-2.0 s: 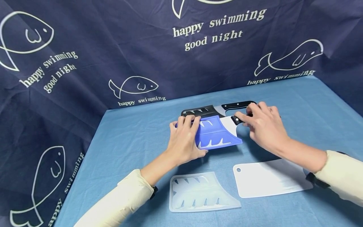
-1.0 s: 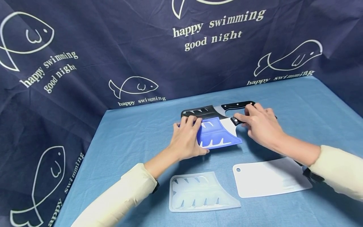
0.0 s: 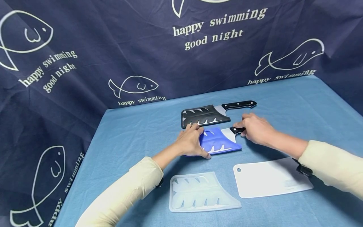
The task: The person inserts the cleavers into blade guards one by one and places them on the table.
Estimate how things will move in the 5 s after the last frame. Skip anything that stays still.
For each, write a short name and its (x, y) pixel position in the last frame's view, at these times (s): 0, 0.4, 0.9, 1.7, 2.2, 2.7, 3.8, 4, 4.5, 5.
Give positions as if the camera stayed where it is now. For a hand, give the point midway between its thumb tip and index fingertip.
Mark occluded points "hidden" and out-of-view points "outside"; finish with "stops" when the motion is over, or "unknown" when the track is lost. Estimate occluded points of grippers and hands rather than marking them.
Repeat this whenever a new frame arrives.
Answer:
left hand: (211, 143) (211, 144) (211, 144) (206, 146) (199, 156) (197, 167) (204, 189) (203, 191) stops
right hand: (241, 130) (241, 132) (241, 132) (256, 131) (273, 138) (288, 146) (304, 159) stops

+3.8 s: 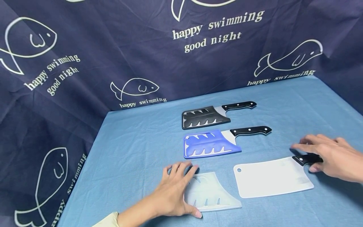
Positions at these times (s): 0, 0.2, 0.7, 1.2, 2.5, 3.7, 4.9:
large steel cleaver with black handle: (276, 177) (276, 177) (276, 177) (276, 176) (273, 138) (270, 139) (262, 145)
translucent white blade guard: (200, 193) (200, 193) (200, 193) (200, 193) (190, 153) (189, 150) (192, 152)
left hand: (204, 189) (203, 191) (203, 193) (202, 193) (187, 155) (187, 152) (190, 154)
right hand: (304, 159) (304, 160) (305, 160) (304, 158) (317, 126) (317, 125) (311, 131)

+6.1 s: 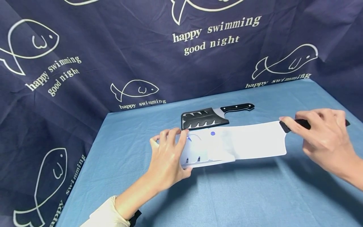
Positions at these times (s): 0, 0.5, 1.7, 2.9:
large steel cleaver with black handle: (251, 141) (249, 147) (223, 154) (224, 167)
translucent white blade guard: (196, 149) (197, 154) (211, 158) (213, 171)
left hand: (193, 152) (196, 154) (210, 159) (213, 172)
right hand: (302, 125) (294, 125) (255, 142) (248, 155)

